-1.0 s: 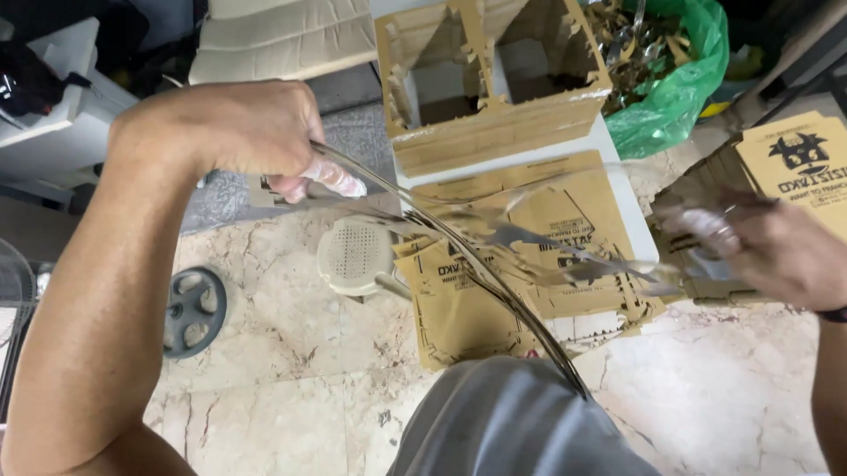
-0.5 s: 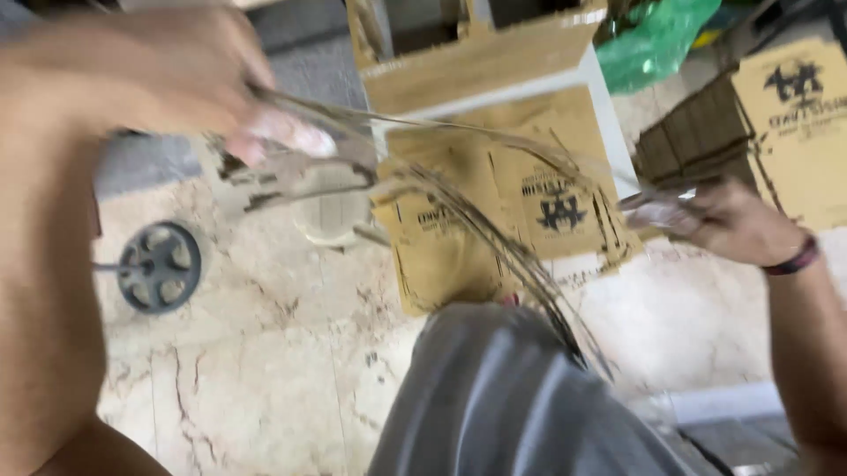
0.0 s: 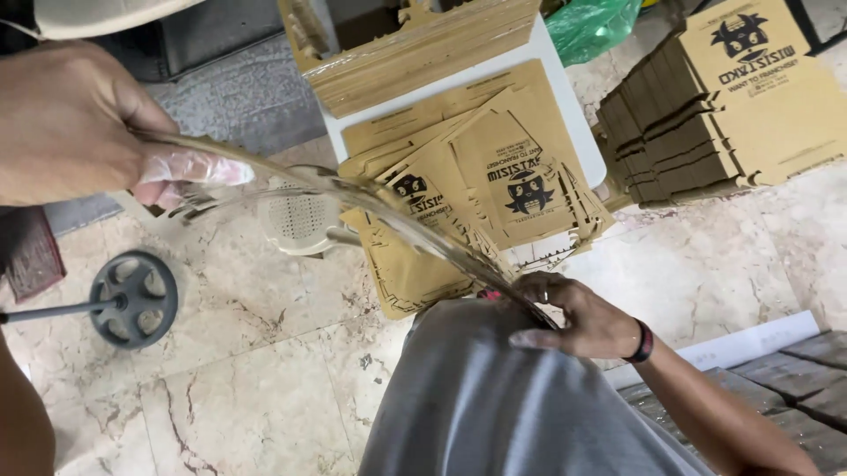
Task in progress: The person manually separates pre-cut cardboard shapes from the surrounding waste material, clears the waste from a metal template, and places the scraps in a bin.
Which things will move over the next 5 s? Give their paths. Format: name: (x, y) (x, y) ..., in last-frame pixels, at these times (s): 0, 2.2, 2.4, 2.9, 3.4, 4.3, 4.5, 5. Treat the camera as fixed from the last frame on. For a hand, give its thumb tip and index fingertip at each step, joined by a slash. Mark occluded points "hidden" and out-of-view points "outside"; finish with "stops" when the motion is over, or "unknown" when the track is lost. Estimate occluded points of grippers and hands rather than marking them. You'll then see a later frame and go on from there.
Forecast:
bundle of brown and silver cardboard waste strips: (384, 212) (757, 285) (672, 336) (586, 325) (546, 288) (513, 274) (512, 279) (519, 282)
left hand: (203, 172)/(185, 187) (437, 204)/(430, 174) (393, 191)/(375, 130) (367, 151)/(371, 149) (397, 181)/(399, 159) (417, 136)/(425, 131) (410, 125)/(415, 124) (412, 142)/(405, 134)
right hand: (519, 341)/(517, 323) (780, 317)/(750, 332) (685, 354)/(672, 352) (590, 337)/(578, 337) (545, 260)/(552, 271) (494, 268)/(498, 266) (495, 267)/(498, 271) (508, 280)/(504, 280)

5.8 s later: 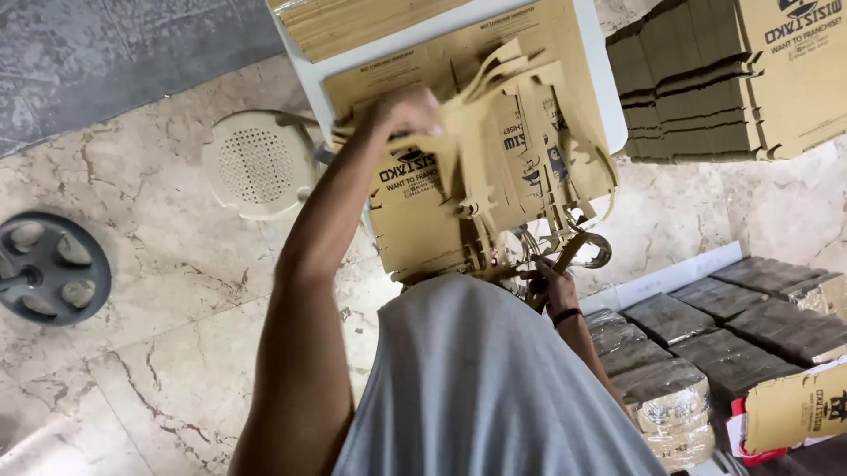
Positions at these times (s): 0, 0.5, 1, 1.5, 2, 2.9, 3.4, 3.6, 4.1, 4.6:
bundle of brown and silver cardboard waste strips: (549, 264) (560, 275) (606, 319) (761, 288) (747, 260) (516, 293) (518, 291) (529, 277) (631, 295) outside
pile of die-cut cardboard waste frames: (483, 165) (515, 262) (593, 315) (739, 277) (733, 255) (515, 294) (517, 292) (533, 275) (631, 285) outside
small stack of printed cardboard cutouts: (421, 194) (421, 194) (421, 194) (427, 226) (410, 207) (427, 209) (438, 193) (426, 178) (417, 164) (411, 161)
left hand: (427, 134)/(430, 126) (522, 305)/(534, 299) (600, 361)/(621, 323) (515, 202)/(450, 199) (464, 196)/(431, 194) (466, 205)/(422, 185) (433, 235)/(399, 239) (439, 245)/(389, 253) (486, 254)/(453, 222) outside
right hand: (537, 259)/(534, 257) (541, 287)/(537, 292) (602, 301)/(601, 292) (782, 317)/(785, 321) (786, 292)/(773, 291) (507, 282)/(507, 286) (501, 300)/(497, 292) (513, 284)/(526, 291) (656, 298)/(653, 300) outside

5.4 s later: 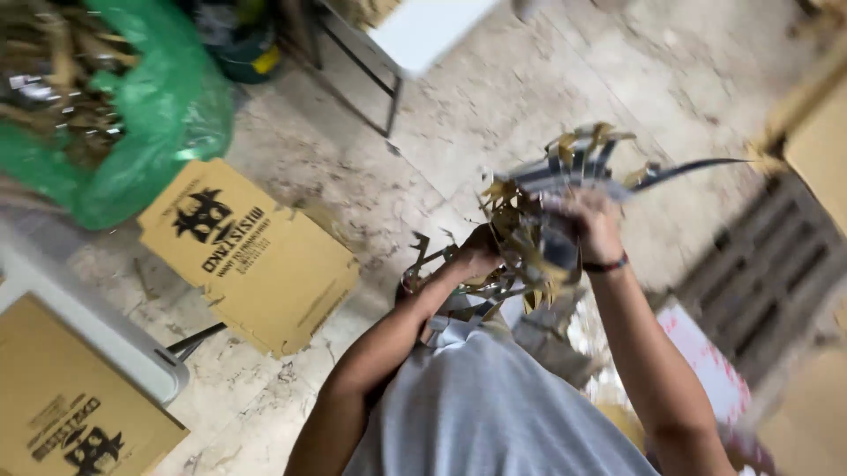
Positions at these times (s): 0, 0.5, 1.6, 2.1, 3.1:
bundle of brown and silver cardboard waste strips: (543, 225) (375, 82) outside outside (131, 81)
pile of die-cut cardboard waste frames: (543, 218) (375, 82) outside outside (131, 81)
left hand: (518, 255)/(514, 244) (337, 108)/(325, 62) outside outside (134, 87)/(133, 93)
right hand: (559, 214)/(554, 205) (462, 84)/(460, 79) outside outside (162, 100)/(165, 95)

